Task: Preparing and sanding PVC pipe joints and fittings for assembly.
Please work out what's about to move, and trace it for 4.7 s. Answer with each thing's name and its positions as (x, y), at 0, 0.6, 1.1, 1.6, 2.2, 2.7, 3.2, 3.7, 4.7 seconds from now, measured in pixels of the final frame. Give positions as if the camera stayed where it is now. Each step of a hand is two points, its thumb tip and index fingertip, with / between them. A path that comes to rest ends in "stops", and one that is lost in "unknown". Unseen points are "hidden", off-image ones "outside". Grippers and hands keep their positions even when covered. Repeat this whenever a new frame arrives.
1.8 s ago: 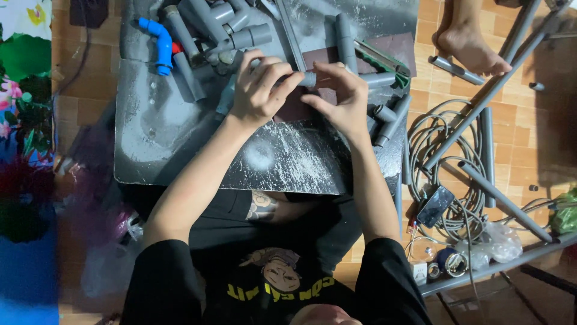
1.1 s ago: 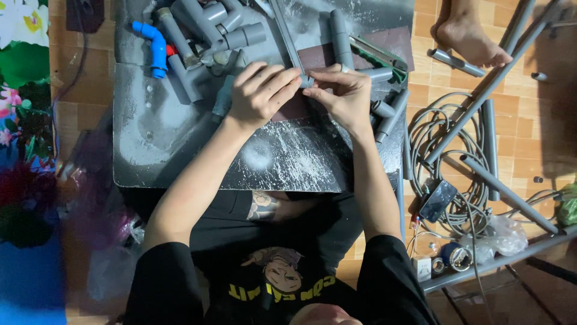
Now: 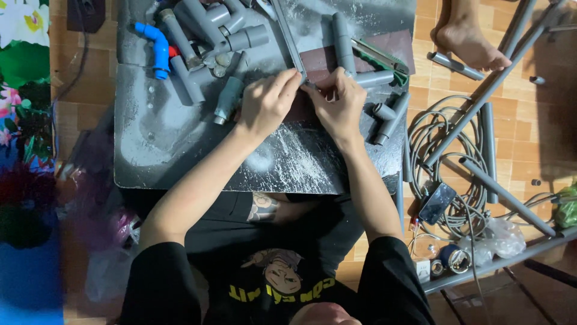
short gray PVC pipe: (290, 84) (289, 83) (294, 87) (301, 88) hidden hidden (254, 56) stops
small gray PVC ring: (305, 84) (304, 84) (307, 86) (320, 89) (310, 83) (301, 79) (306, 76) (300, 75) (296, 77)
left hand: (293, 83)/(296, 75) (297, 90)/(292, 75) (303, 90)/(297, 81) (300, 83)/(308, 75) (276, 55)/(280, 32) (271, 62)/(283, 50) (300, 86)/(303, 79) (295, 81)/(293, 79) (289, 84)/(288, 81)
right hand: (309, 87)/(326, 89) (304, 96)/(313, 79) (305, 94)/(316, 87) (322, 76)/(330, 99) (321, 69)/(327, 83) (307, 85)/(308, 71) (311, 83)/(308, 67) (311, 74)/(316, 76) (305, 86)/(304, 81)

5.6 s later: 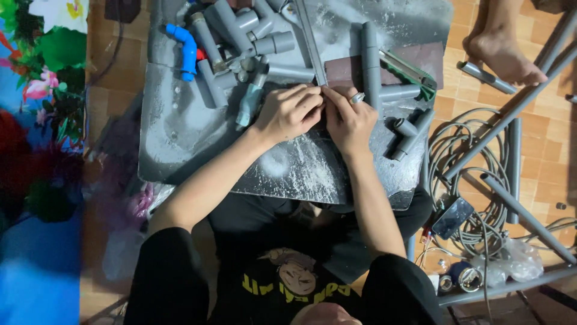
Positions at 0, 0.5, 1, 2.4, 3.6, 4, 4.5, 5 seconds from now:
left hand: (318, 103)/(317, 100) (318, 107)/(316, 103) (317, 111)/(316, 107) (322, 75)/(324, 65) (319, 78)/(316, 74) (318, 80)/(314, 78) (318, 78)/(312, 80) (314, 77)/(310, 78)
right hand: (329, 101)/(324, 90) (328, 100)/(326, 90) (325, 105)/(324, 97) (336, 71)/(336, 63) (336, 75)/(331, 62) (333, 75)/(331, 66) (328, 76)/(327, 71) (330, 75)/(328, 72)

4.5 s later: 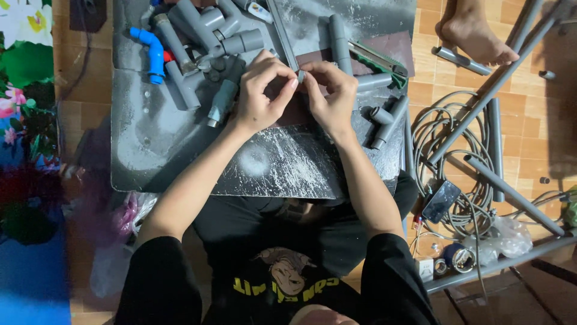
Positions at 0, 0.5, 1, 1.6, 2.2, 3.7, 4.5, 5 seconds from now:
left hand: (295, 77)/(289, 79) (291, 76)/(287, 77) (294, 77)/(288, 74) (288, 77)/(280, 78) (269, 75)/(274, 80) (293, 82)/(289, 77) (282, 79)/(284, 71) (286, 77)/(283, 74)

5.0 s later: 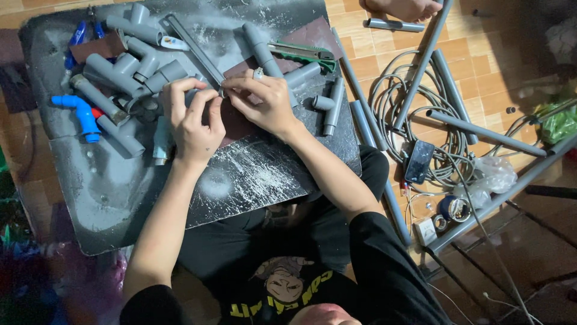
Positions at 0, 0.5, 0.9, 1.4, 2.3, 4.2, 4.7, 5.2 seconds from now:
small gray PVC ring: (222, 92) (225, 92) (218, 87) (224, 95) (222, 95) (228, 82) hidden hidden
blue-handled cutting pliers: (87, 32) (87, 32) (87, 32) (87, 32) (87, 32) hidden hidden (145, 30)
small brown sandpaper piece: (98, 47) (98, 47) (98, 47) (98, 47) (98, 47) hidden (77, 55) (77, 55)
left hand: (218, 96)/(213, 94) (226, 102)/(218, 82) (213, 95)/(210, 74) (228, 101)/(224, 81) (228, 103)/(220, 90) unknown
right hand: (232, 93)/(227, 82) (231, 88)/(231, 82) (239, 95)/(224, 89) (234, 103)/(230, 95) (231, 101)/(228, 99) (228, 88)/(223, 73) (227, 90)/(222, 77) (227, 82)/(225, 68)

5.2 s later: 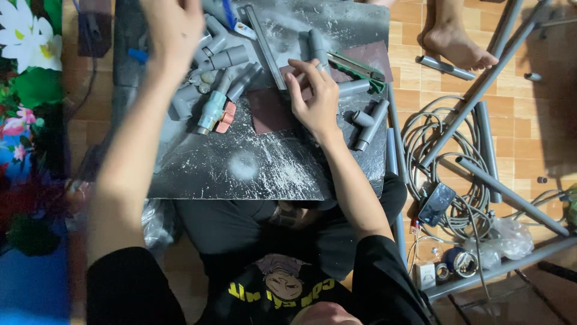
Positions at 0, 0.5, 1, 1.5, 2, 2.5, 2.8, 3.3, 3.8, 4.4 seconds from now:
blue-handled cutting pliers: (225, 13) (308, 55) (336, 66) (313, 69) (298, 80) (297, 81) (297, 81) (298, 81) (298, 80) (310, 77)
left hand: outside/(189, 2) (289, 65)/(285, 59) (280, 69)/(279, 57) (278, 70)/(271, 49) (277, 70)/(274, 56) (279, 72)/(276, 59) (278, 70)/(277, 56) stops
right hand: (289, 74)/(292, 61) (317, 67)/(312, 67) (319, 69)/(334, 77) (307, 79)/(318, 46) (293, 83)/(301, 57) (290, 82)/(299, 57) (291, 82)/(299, 57) (291, 81)/(294, 62) (292, 79)/(303, 50) (302, 76)/(307, 58)

